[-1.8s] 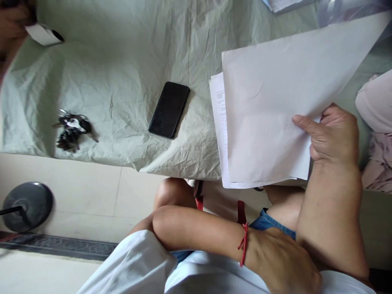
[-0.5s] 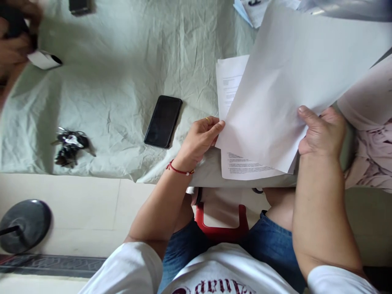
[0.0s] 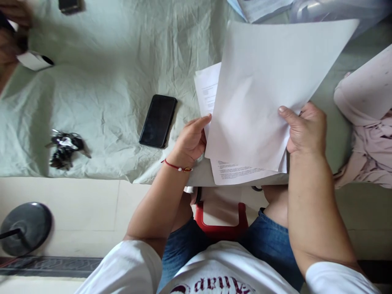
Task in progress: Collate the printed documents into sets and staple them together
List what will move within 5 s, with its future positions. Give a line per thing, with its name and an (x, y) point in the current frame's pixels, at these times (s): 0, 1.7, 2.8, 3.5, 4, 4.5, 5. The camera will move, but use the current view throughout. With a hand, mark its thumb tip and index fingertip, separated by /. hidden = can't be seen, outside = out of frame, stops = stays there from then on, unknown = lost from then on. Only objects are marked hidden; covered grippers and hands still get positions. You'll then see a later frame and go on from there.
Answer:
blank white paper sheet: (269, 90) (258, 96) (253, 95) (254, 94) (275, 75) (277, 76) (285, 72)
stack of printed documents: (238, 129) (231, 129) (231, 126) (230, 125) (237, 117) (236, 113) (235, 117)
left hand: (214, 112)/(216, 117) (213, 112)/(210, 118) (214, 114)/(209, 121) (215, 111)/(210, 118) (221, 125)/(214, 122) (228, 131)/(221, 125) (222, 114)/(215, 125)
right hand: (276, 109)/(285, 103) (274, 108)/(280, 104) (273, 110)/(279, 101) (263, 116)/(274, 101) (280, 108)/(290, 95) (274, 108)/(282, 101) (278, 109)/(284, 101)

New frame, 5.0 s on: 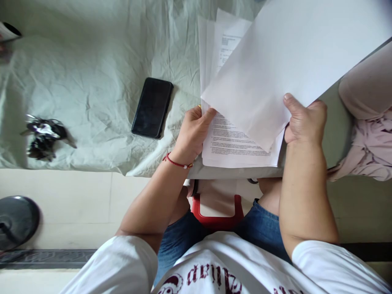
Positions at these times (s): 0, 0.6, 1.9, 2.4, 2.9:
blank white paper sheet: (294, 57) (297, 54) (316, 56) (328, 53) (331, 55)
stack of printed documents: (238, 106) (238, 107) (243, 109) (244, 114) (246, 112)
left hand: (225, 102)/(216, 114) (221, 96)/(212, 115) (224, 143)/(227, 114) (219, 115)/(216, 120) (222, 115)/(216, 124)
right hand: (282, 99)/(289, 91) (289, 95)/(295, 91) (308, 91)/(315, 87) (319, 90)/(321, 86) (320, 91)/(323, 86)

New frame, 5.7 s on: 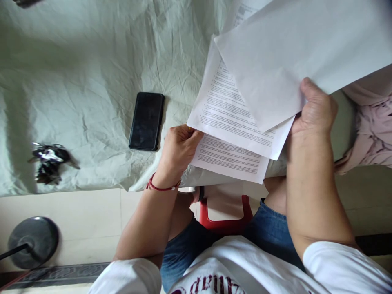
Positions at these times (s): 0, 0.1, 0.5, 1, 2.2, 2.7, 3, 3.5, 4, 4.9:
blank white paper sheet: (300, 53) (300, 53) (301, 52) (301, 54) (280, 80) (284, 67) (255, 88) (294, 55) (294, 56) (287, 54)
stack of printed documents: (236, 116) (236, 116) (236, 115) (234, 113) (235, 135) (238, 134) (226, 145) (224, 133) (222, 129) (221, 129)
right hand: (299, 82)/(303, 77) (298, 81)/(301, 77) (299, 84)/(302, 78) (295, 84)/(305, 78) (278, 113)/(283, 93) (281, 109)/(288, 90) (268, 119)/(267, 104) (282, 99)/(295, 87) (283, 92)/(299, 82) (280, 92)/(296, 83)

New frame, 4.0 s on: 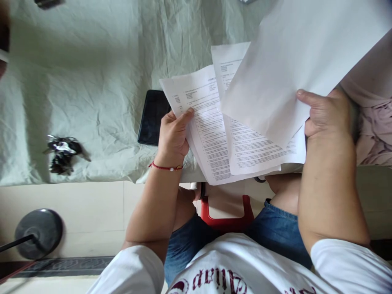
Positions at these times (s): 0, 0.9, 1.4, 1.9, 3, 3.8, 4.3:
blank white paper sheet: (300, 57) (294, 56) (280, 63) (282, 65) (314, 50) stops
left hand: (198, 107)/(193, 107) (198, 113)/(191, 106) (202, 106)/(194, 105) (195, 109)/(190, 112) (207, 107)/(199, 107) (208, 109)/(201, 108) (209, 109)/(202, 107)
right hand: (289, 92)/(304, 82) (286, 91)/(301, 84) (275, 101)/(286, 87) (275, 100)/(287, 88) (320, 84)/(338, 69) (314, 81)/(333, 71) (313, 82)/(333, 71)

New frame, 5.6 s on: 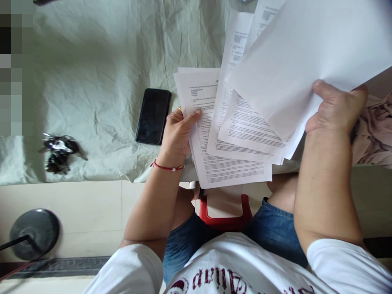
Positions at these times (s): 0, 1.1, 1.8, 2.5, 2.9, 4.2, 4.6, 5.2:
blank white paper sheet: (306, 51) (290, 57) (285, 60) (276, 65) (276, 66) (305, 52) (304, 52) (269, 71)
left hand: (206, 108)/(200, 107) (206, 109)/(201, 110) (195, 99)/(195, 106) unknown
right hand: (309, 82)/(330, 72) (286, 91)/(302, 84) (279, 95)/(297, 87) (268, 102)/(278, 86) (270, 101)/(282, 85) (317, 80)/(328, 71) (317, 82)/(327, 71) (278, 96)/(286, 79)

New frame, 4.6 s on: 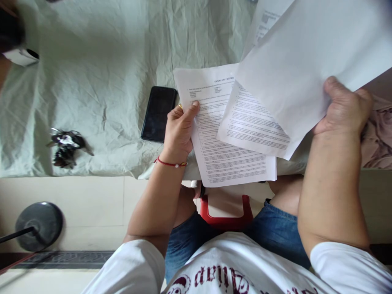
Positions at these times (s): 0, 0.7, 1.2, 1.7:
blank white paper sheet: (311, 53) (275, 70) (264, 73) (265, 71)
stack of printed documents: (227, 128) (234, 133) (232, 137) (232, 137)
left hand: (203, 97)/(199, 103) (205, 97)/(201, 106) (198, 96)/(195, 108) (185, 90)/(198, 97)
right hand: (324, 83)/(334, 72) (284, 96)/(293, 80) (273, 97)/(279, 85) (269, 97)/(277, 81)

